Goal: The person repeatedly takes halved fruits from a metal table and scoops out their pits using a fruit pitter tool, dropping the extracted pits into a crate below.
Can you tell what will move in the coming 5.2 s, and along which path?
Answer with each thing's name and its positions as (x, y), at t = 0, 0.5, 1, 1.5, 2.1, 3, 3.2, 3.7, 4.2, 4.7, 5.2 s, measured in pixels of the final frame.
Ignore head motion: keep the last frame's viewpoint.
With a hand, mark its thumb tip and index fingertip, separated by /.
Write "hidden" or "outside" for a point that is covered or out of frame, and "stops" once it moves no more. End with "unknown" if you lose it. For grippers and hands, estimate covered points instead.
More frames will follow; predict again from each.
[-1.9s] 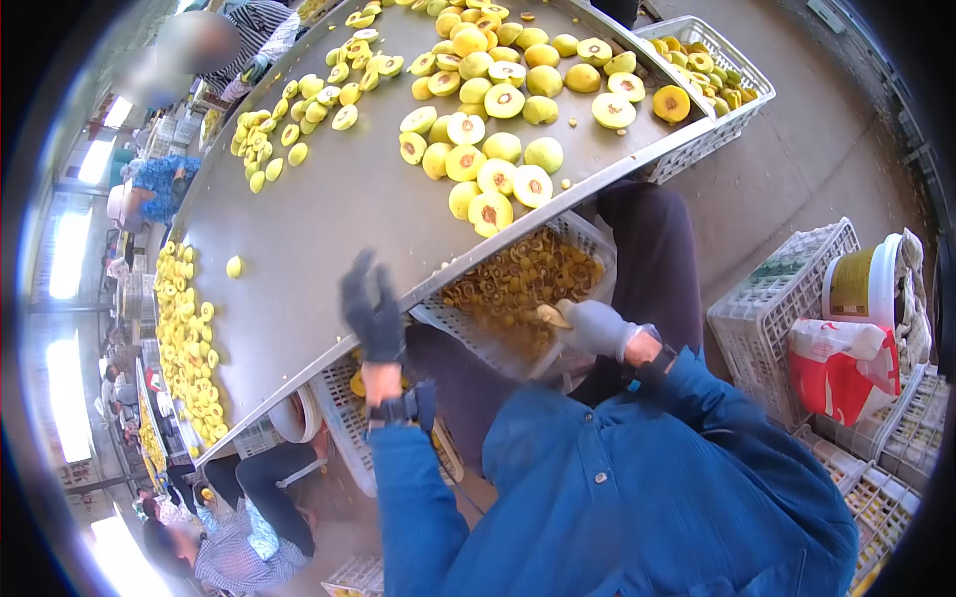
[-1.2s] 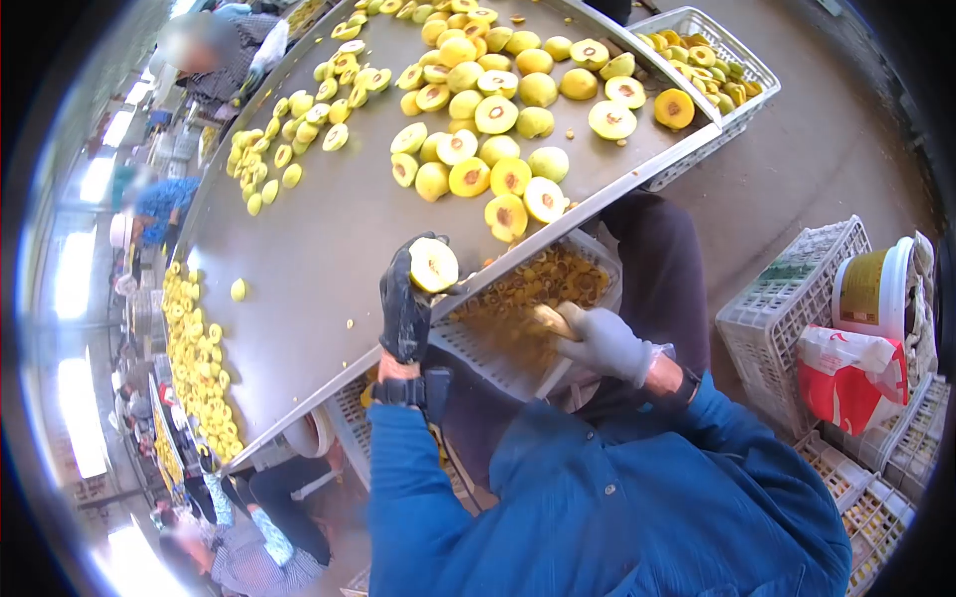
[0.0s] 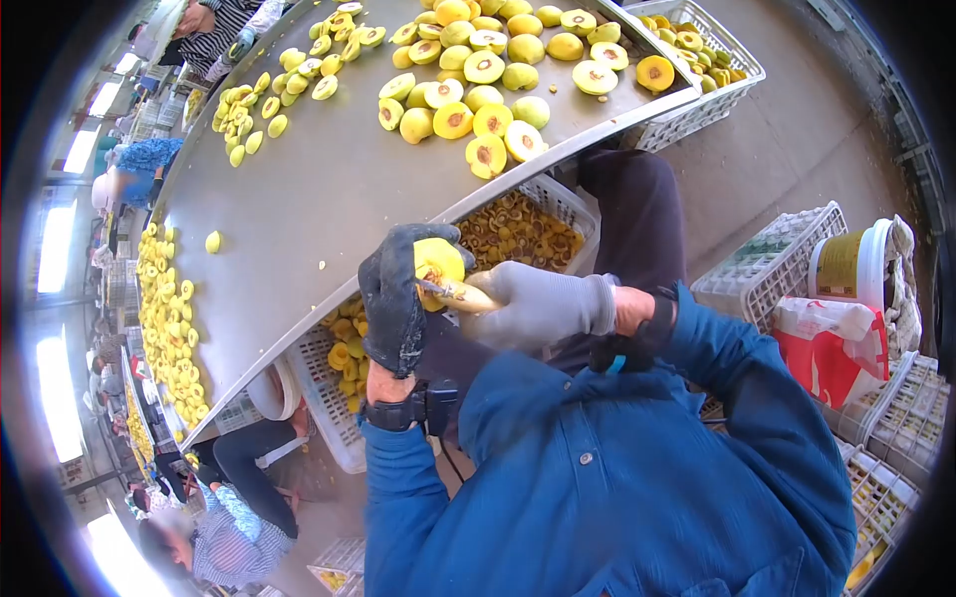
wooden-handled fruit pitter: (463, 296) (497, 267) (518, 285) (542, 263) (442, 254) (466, 292) (467, 318) (503, 264) (377, 319) (402, 329) (453, 291)
yellow peach half: (436, 269) (386, 264) hidden hidden hidden hidden hidden hidden hidden hidden hidden
yellow peach half: (417, 124) (417, 124) (417, 124) (405, 146) (405, 242) (435, 260) (442, 279) (377, 254) (372, 284) (381, 309) (359, 376)
left hand: (406, 240)/(440, 231) (337, 270)/(380, 231) (351, 227)/(331, 209) (408, 137)/(410, 133) (361, 242)/(393, 209) (394, 249)/(427, 223) (391, 266)/(447, 246) (331, 269)/(356, 224) (355, 318)/(365, 281) (365, 329)/(367, 296) (353, 381)/(341, 365)
right hand: (467, 330)/(465, 325) (505, 281)/(520, 272) (532, 296)/(539, 287) (549, 280)/(557, 266) (451, 280)/(468, 262) (488, 326)/(480, 313) (478, 356)/(470, 349) (511, 287)/(517, 267) (387, 328)/(391, 308) (415, 346)/(407, 324) (452, 316)/(457, 302)

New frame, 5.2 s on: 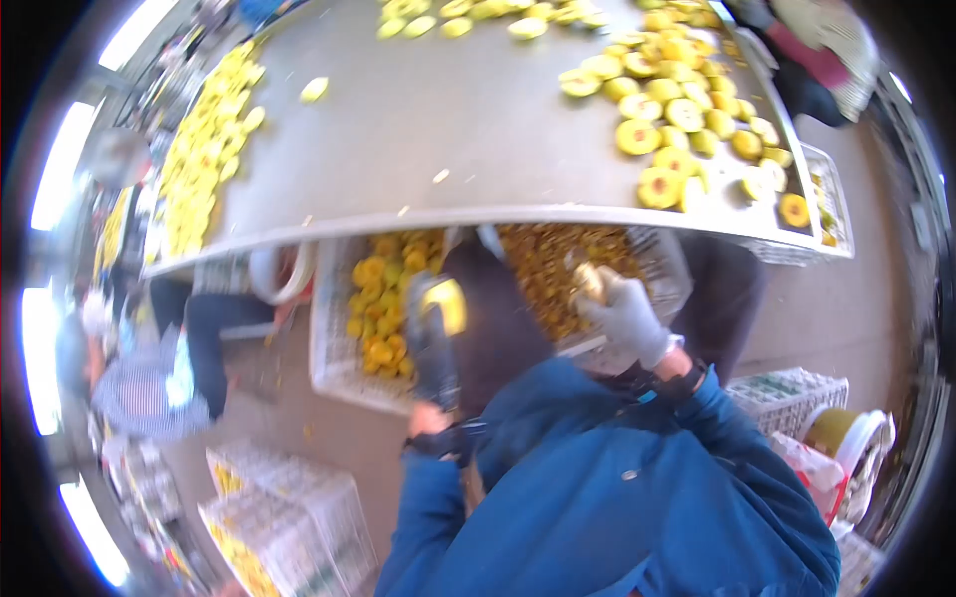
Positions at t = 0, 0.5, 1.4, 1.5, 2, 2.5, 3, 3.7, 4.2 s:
wooden-handled fruit pitter: (589, 281) (650, 304) (677, 246) (673, 248) (643, 273) (629, 282) (684, 308) (638, 294) (629, 289)
yellow peach half: (638, 137) (641, 137) (631, 247) (619, 242) (637, 250) (626, 244) (635, 243) hidden hidden
left hand: (439, 308)/(429, 284) (648, 137)/(634, 105) (644, 238)/(645, 219) (628, 230)/(637, 216) (637, 224)/(649, 218) (626, 219)/(635, 211) (606, 210)/(655, 211) (414, 209)/(397, 194) (596, 100)/(586, 87)
right hand: (576, 301)/(583, 292) (647, 313)/(655, 300) (665, 265)/(654, 250) (657, 271)/(658, 258) (638, 305)/(659, 293) (623, 314)/(624, 305) (673, 350)/(660, 367) (631, 301)/(645, 295) (628, 300)/(637, 296)

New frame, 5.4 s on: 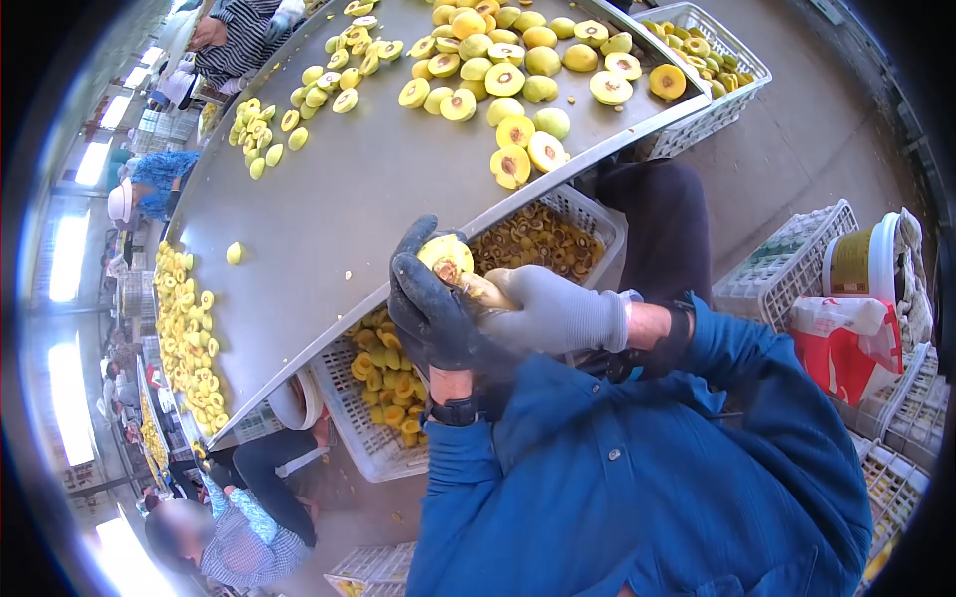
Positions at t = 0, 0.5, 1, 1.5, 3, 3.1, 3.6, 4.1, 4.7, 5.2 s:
wooden-handled fruit pitter: (480, 290) (475, 291) (541, 268) (566, 244) (512, 274) (513, 277) (528, 288) (513, 272) hidden hidden
yellow peach half: (509, 166) (509, 166) (509, 166) (515, 162) (491, 241) (492, 241) (516, 248) (492, 235) (387, 325) hidden
left hand: (399, 257)/(424, 225) (395, 244)/(437, 211) (343, 320)/(331, 309) (515, 165)/(503, 145) (456, 225)/(445, 195) (454, 224)/(447, 190) (480, 219)/(495, 194) (450, 218)/(479, 198) (348, 326)/(363, 301) (458, 170)/(446, 153)
right hand: (484, 323)/(491, 315) (504, 305)/(516, 335) (542, 285)/(553, 268) (566, 259)/(573, 241) (515, 301)/(523, 292) (509, 311)/(518, 317) (529, 324)/(536, 328) (524, 304)/(522, 290) (542, 273)/(550, 263) (579, 288)/(589, 279)

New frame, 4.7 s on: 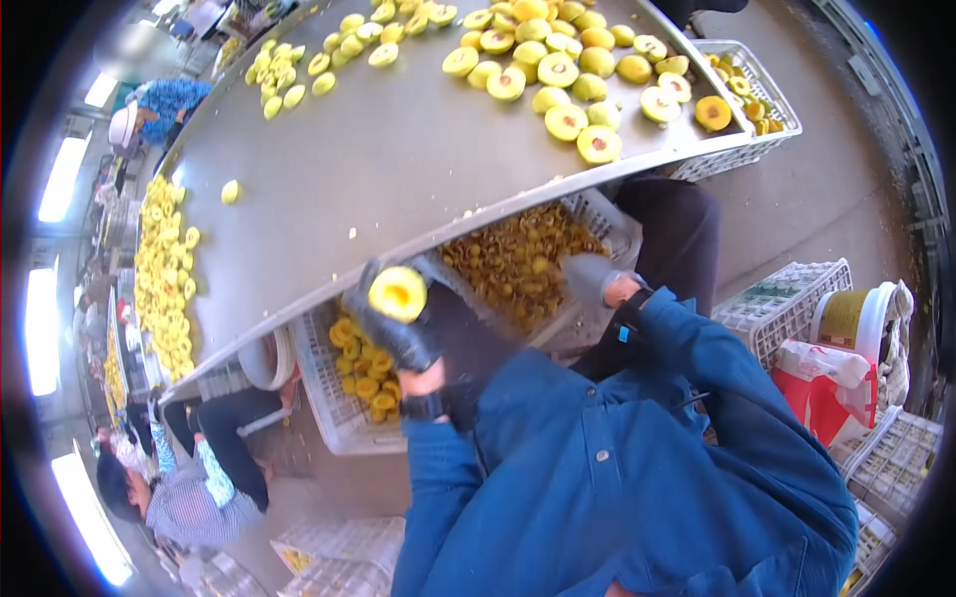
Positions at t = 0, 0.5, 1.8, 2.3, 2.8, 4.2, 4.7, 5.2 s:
wooden-handled fruit pitter: hidden hidden (522, 281) (521, 289) (542, 308) (604, 179) (623, 159) (595, 199)
yellow peach half: (565, 122) (565, 122) (480, 259) (493, 259) (514, 258) hidden hidden hidden
yellow peach half: (506, 84) (506, 84) (506, 84) (506, 84) (506, 84) (527, 110) (557, 152) (564, 199)
left hand: (354, 288)/(373, 263) (504, 147)/(495, 127) (462, 238)/(449, 211) (457, 242)/(455, 206) (459, 229)/(489, 191) (511, 115)/(496, 104) (552, 153)/(544, 130) (548, 202)/(542, 187)
right hand: (556, 268)/(565, 260) (589, 291)/(598, 284) (528, 301)/(541, 281) (527, 319)/(538, 300) (558, 332)/(562, 361) (599, 202)/(598, 186) (608, 175)/(615, 159) (570, 214)/(574, 195)

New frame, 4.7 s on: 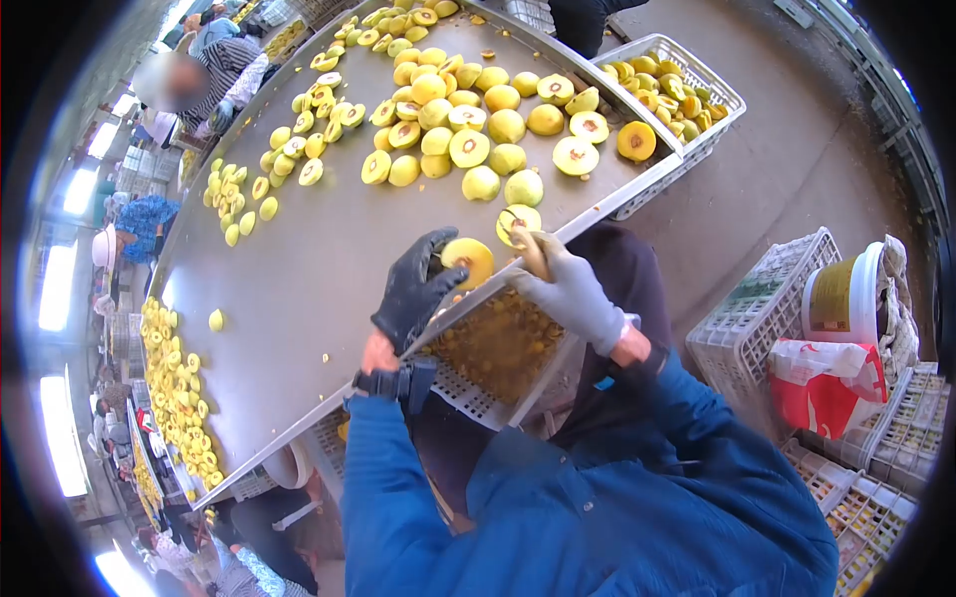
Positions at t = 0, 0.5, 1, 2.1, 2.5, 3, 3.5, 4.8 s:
wooden-handled fruit pitter: (530, 252) (506, 309) (506, 325) (461, 383) (469, 396) (476, 409) (464, 408) (468, 374)
yellow peach half: (466, 263) (470, 326) (468, 345) (426, 402) (437, 389) (450, 398) (439, 395) (412, 398)
left hand: (461, 266)/(451, 241) (456, 333)/(446, 322) (456, 378)/(438, 344) (385, 394)/(392, 348) (387, 374)/(412, 329) (407, 372)/(438, 344) (381, 377)/(417, 340) (374, 398)/(399, 366)
right hand: (516, 279)/(525, 251) (483, 333)/(487, 308) (486, 346)/(479, 346) (482, 407)/(486, 388) (472, 433)/(477, 434) (486, 444)/(484, 441) (478, 446)/(483, 450) (483, 378)/(487, 367)

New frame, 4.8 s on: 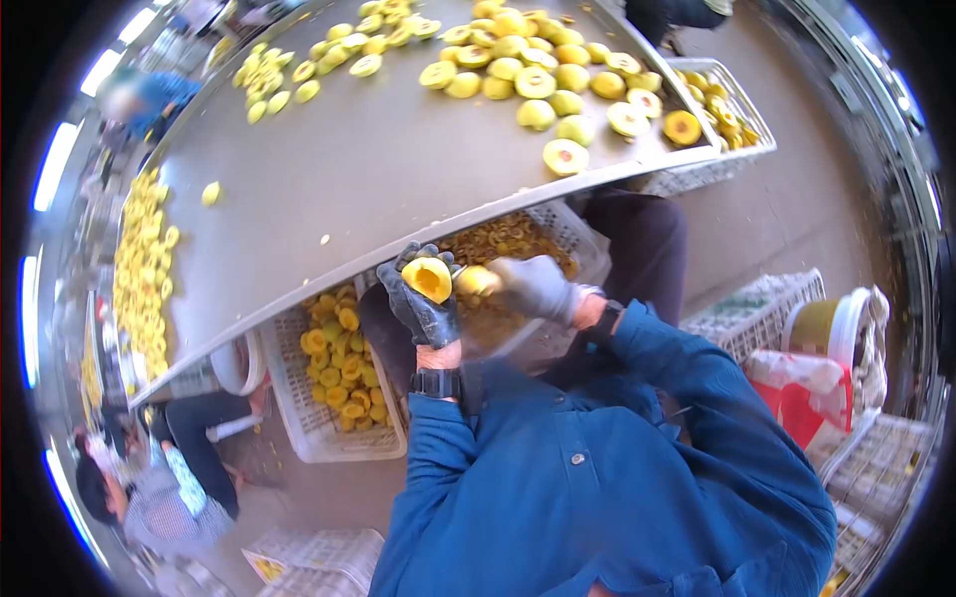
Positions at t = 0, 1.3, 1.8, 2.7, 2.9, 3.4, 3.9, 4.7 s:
wooden-handled fruit pitter: (481, 279) (607, 164) (501, 256) (512, 278) (507, 277) (521, 256) (524, 250) (502, 271)
yellow peach half: (565, 157) (560, 177) (471, 243) (488, 273) (483, 272) (479, 238) (468, 236) (491, 236)
left hand: (384, 272)/(418, 248) (558, 165)/(547, 139) (414, 218)/(460, 187) (479, 209)/(519, 239) (470, 208)/(512, 237) (506, 225)/(474, 192) (473, 244)/(465, 224) (504, 248)/(477, 214)
right hand: (496, 286)/(502, 277) (593, 183)/(591, 178) (516, 282)/(527, 264) (538, 303)/(543, 285) (532, 301)/(536, 283) (517, 291)/(522, 271) (523, 279)/(543, 260) (508, 309)/(515, 294)

